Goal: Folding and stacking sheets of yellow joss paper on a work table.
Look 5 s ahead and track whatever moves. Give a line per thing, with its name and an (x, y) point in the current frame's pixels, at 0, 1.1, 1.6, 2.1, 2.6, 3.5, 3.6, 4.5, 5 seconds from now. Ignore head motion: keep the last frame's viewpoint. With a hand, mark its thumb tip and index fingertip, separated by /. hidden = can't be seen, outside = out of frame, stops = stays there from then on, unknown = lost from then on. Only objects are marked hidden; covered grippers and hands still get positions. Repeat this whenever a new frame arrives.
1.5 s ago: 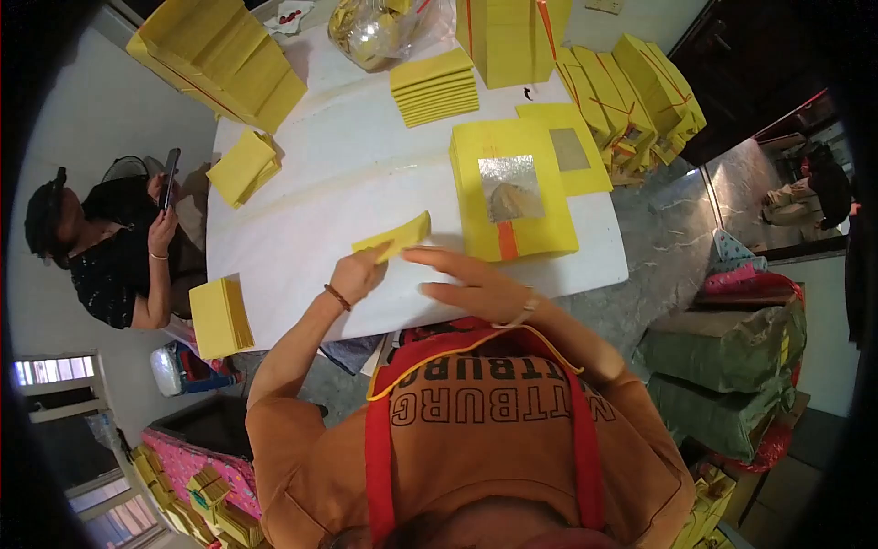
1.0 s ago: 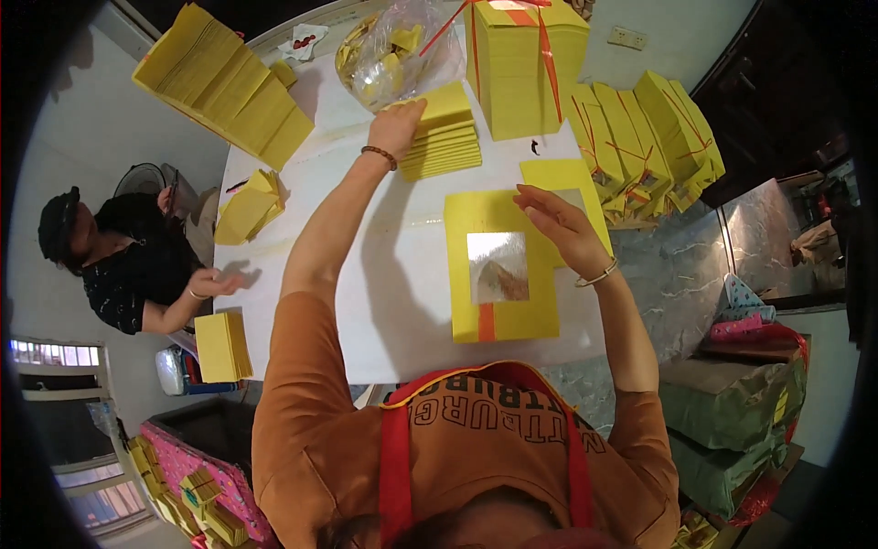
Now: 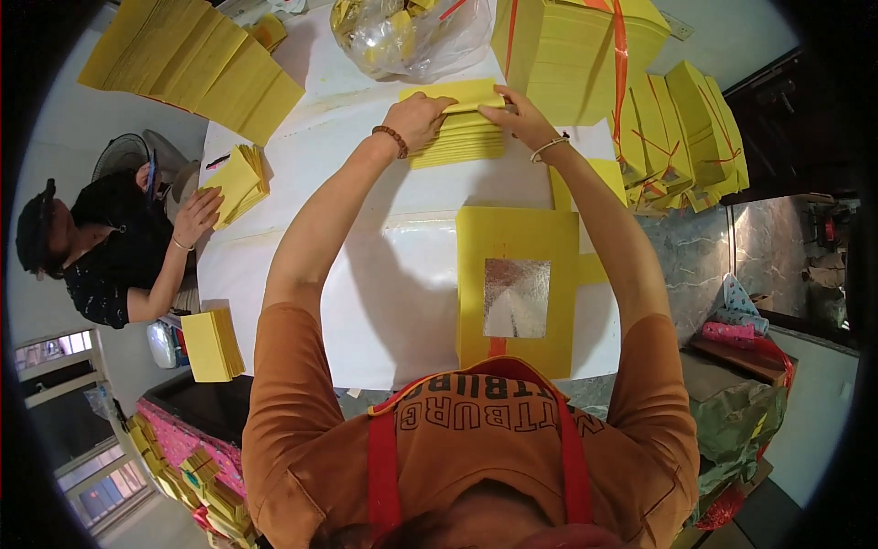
left hand: (438, 118)/(452, 103) (446, 125)/(453, 108) (435, 137)/(459, 122) (437, 131)/(466, 117) (431, 127)/(460, 112) (441, 125)/(449, 86) (440, 125)/(448, 85) (441, 134)/(452, 89) (441, 125)/(445, 79)
right hand: (484, 110)/(492, 90) (492, 136)/(487, 109) (488, 139)/(484, 96) (486, 136)/(492, 96) (490, 143)/(490, 112) (486, 145)/(492, 122) (486, 145)/(492, 124) (493, 149)/(493, 115) (487, 129)/(491, 101)

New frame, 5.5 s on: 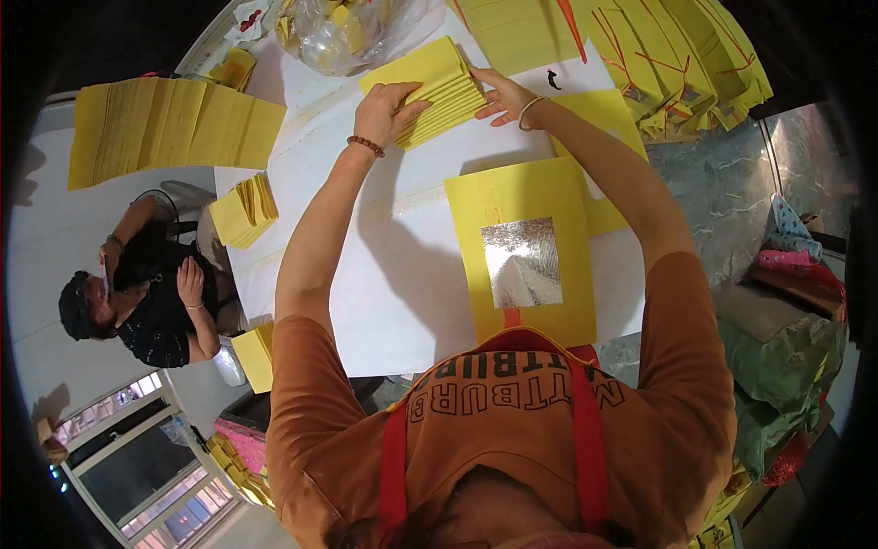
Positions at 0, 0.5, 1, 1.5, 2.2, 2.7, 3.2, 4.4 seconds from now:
folded yellow joss paper bundle: (414, 70) (418, 66) (417, 62) (386, 211) stops
tall stack of folded yellow joss paper: (436, 102) (436, 102) (436, 102) (436, 102) (434, 70) (437, 56) (448, 51) (430, 57)
left hand: (424, 103)/(417, 84) (422, 97)/(424, 76) (395, 89)/(399, 65) (398, 240)/(400, 222) (405, 82)/(388, 84) (408, 69)/(393, 68) (414, 66)/(392, 69) (392, 249)/(414, 220)
right hand: (471, 68)/(467, 79) (470, 58)/(471, 76) (469, 69)/(475, 85) (479, 70)/(484, 85) (475, 58)/(473, 71) (464, 57)/(471, 60) (467, 53)/(488, 52) (451, 80)/(430, 50)

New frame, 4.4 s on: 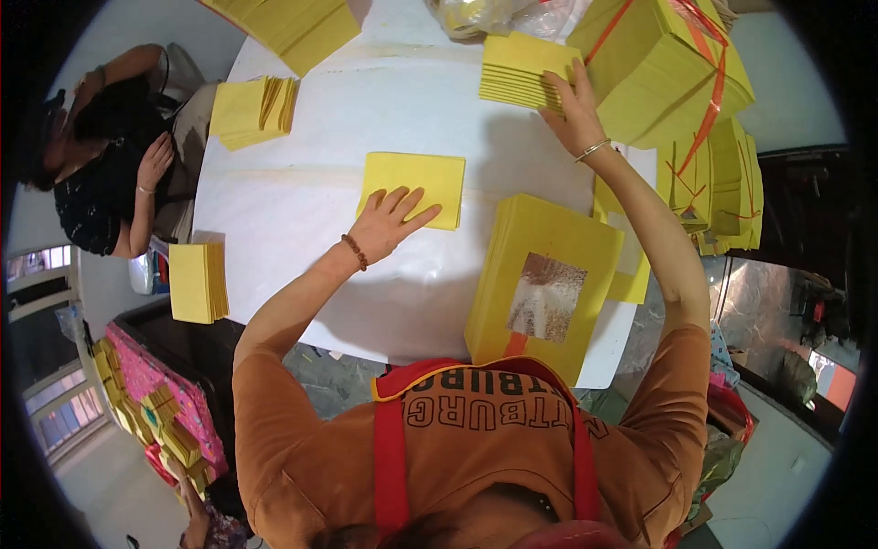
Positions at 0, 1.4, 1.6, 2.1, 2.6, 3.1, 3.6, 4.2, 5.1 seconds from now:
folded yellow joss paper bundle: (413, 188) (505, 131) (515, 131) (521, 137) (515, 138) stops
stack of yellow silver-foil sheets: (545, 291) (545, 291) (545, 291) (545, 291) (545, 291) (545, 291) (546, 291) (561, 304) (572, 363)
left hand: (395, 224)/(436, 207) (472, 140)/(463, 116) (484, 137)/(460, 106) (485, 140)/(468, 95) (514, 174)/(526, 139) (513, 160)/(521, 127) (467, 234)/(484, 217) (490, 249)/(506, 232) (512, 360)/(521, 345)
right hand: (544, 106)/(548, 72) (534, 152)/(536, 132) (540, 158)/(553, 125) (538, 167)/(543, 132) (538, 177)/(532, 141) (606, 169)/(590, 147) (596, 293)/(583, 266) (586, 302)/(594, 274) (543, 368)/(551, 333)

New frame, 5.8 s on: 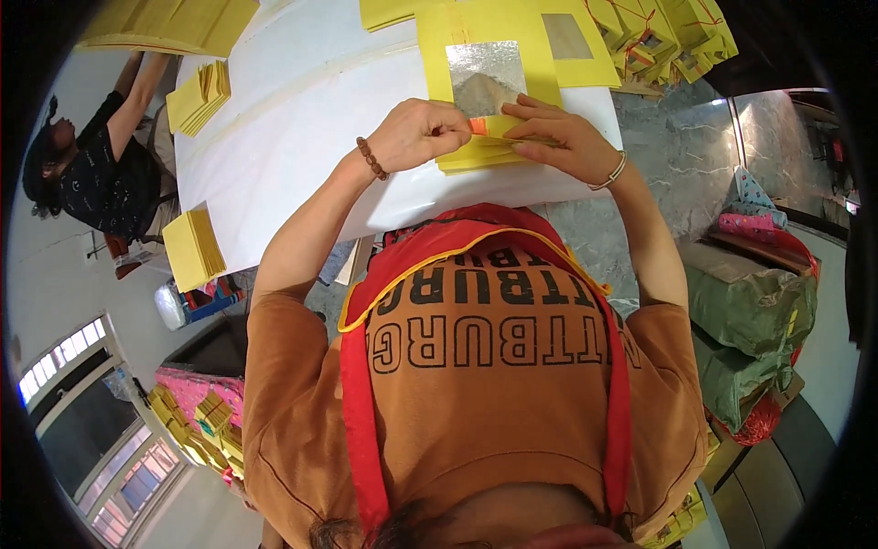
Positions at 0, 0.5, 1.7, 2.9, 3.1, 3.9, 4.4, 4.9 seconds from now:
yellow joss paper sheets: (488, 89) (488, 85) (488, 82) (484, 55) stops
left hand: (463, 138)/(455, 140) (462, 130)/(461, 136) (453, 110)/(450, 106) (436, 76)/(418, 60) (431, 72)/(412, 51) (497, 96)/(504, 53) (483, 109)/(483, 55) (482, 97)/(495, 58)
right hand: (523, 152)/(512, 138) (533, 165)/(515, 135) (543, 122)/(528, 106) (530, 64)/(532, 39) (529, 66)/(533, 42) (484, 92)/(481, 43) (476, 98)/(477, 40) (543, 15)/outside

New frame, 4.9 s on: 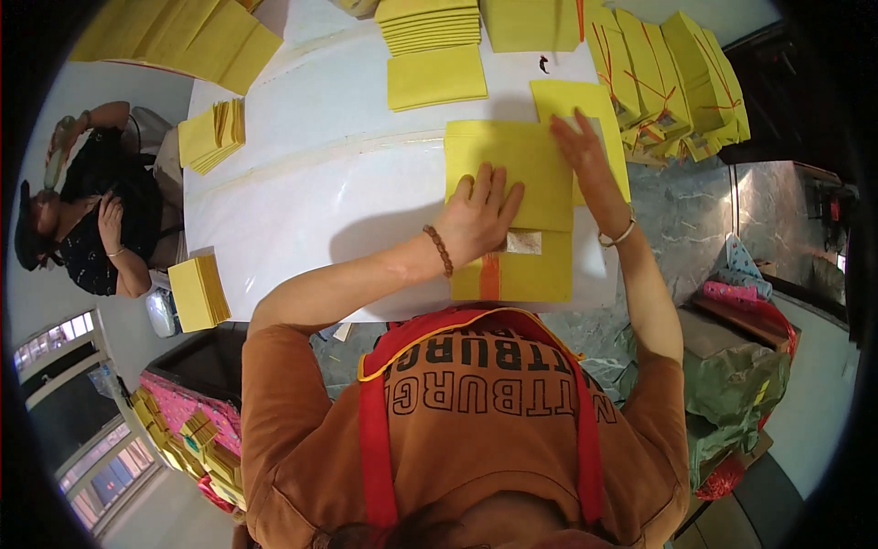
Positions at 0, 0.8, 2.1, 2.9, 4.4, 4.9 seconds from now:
yellow joss paper sheets: (510, 174) (437, 76) stops
yellow joss paper sheets: hidden hidden hidden (507, 209) (517, 197) (519, 182)
left hand: (497, 216)/(518, 181) (422, 98)/(442, 69) (438, 109)/(457, 84) (488, 293)/(512, 259) (457, 213)/(466, 177) (467, 198)/(472, 187)
right hand: (576, 150)/(570, 110) (556, 205)/(546, 168) (532, 245)/(526, 222) (527, 232)/(515, 215) (547, 215)/(536, 191) (545, 223)/(540, 209)

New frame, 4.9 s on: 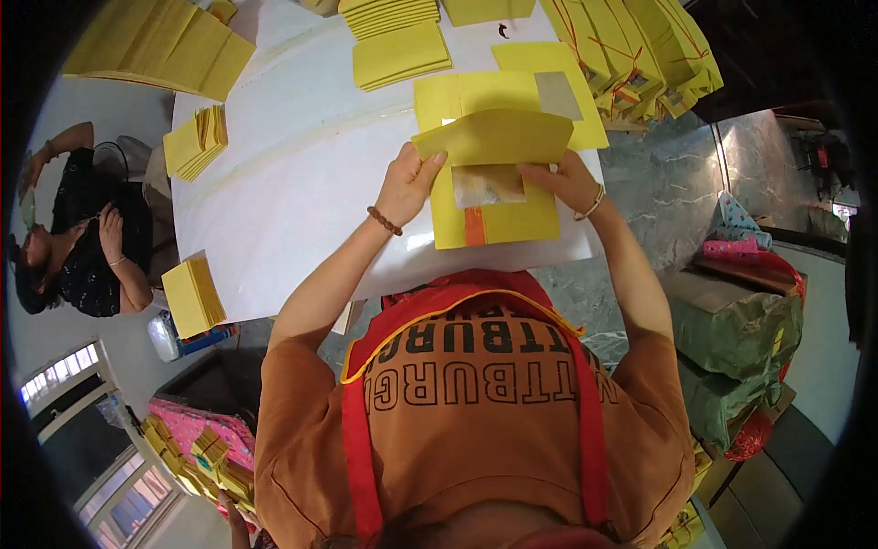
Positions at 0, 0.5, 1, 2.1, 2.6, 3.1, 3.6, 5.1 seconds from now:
yellow joss paper sheets: (491, 133) (484, 117) (483, 120) (475, 116) (472, 113) (471, 121) (485, 109) (403, 54)
left hand: (442, 154)/(446, 147) (441, 136)/(442, 134) (442, 126)/(423, 116) (509, 152)/(500, 101) (486, 153)/(478, 86) (504, 159)/(533, 128) (491, 141)/(511, 108) (405, 70)/(419, 50)
right hand: (524, 169)/(517, 158) (529, 133)/(528, 127) (527, 139)/(528, 122) (499, 140)/(501, 92) (493, 159)/(482, 109) (503, 149)/(486, 99) (533, 102)/(519, 59) (523, 75)/(512, 59)

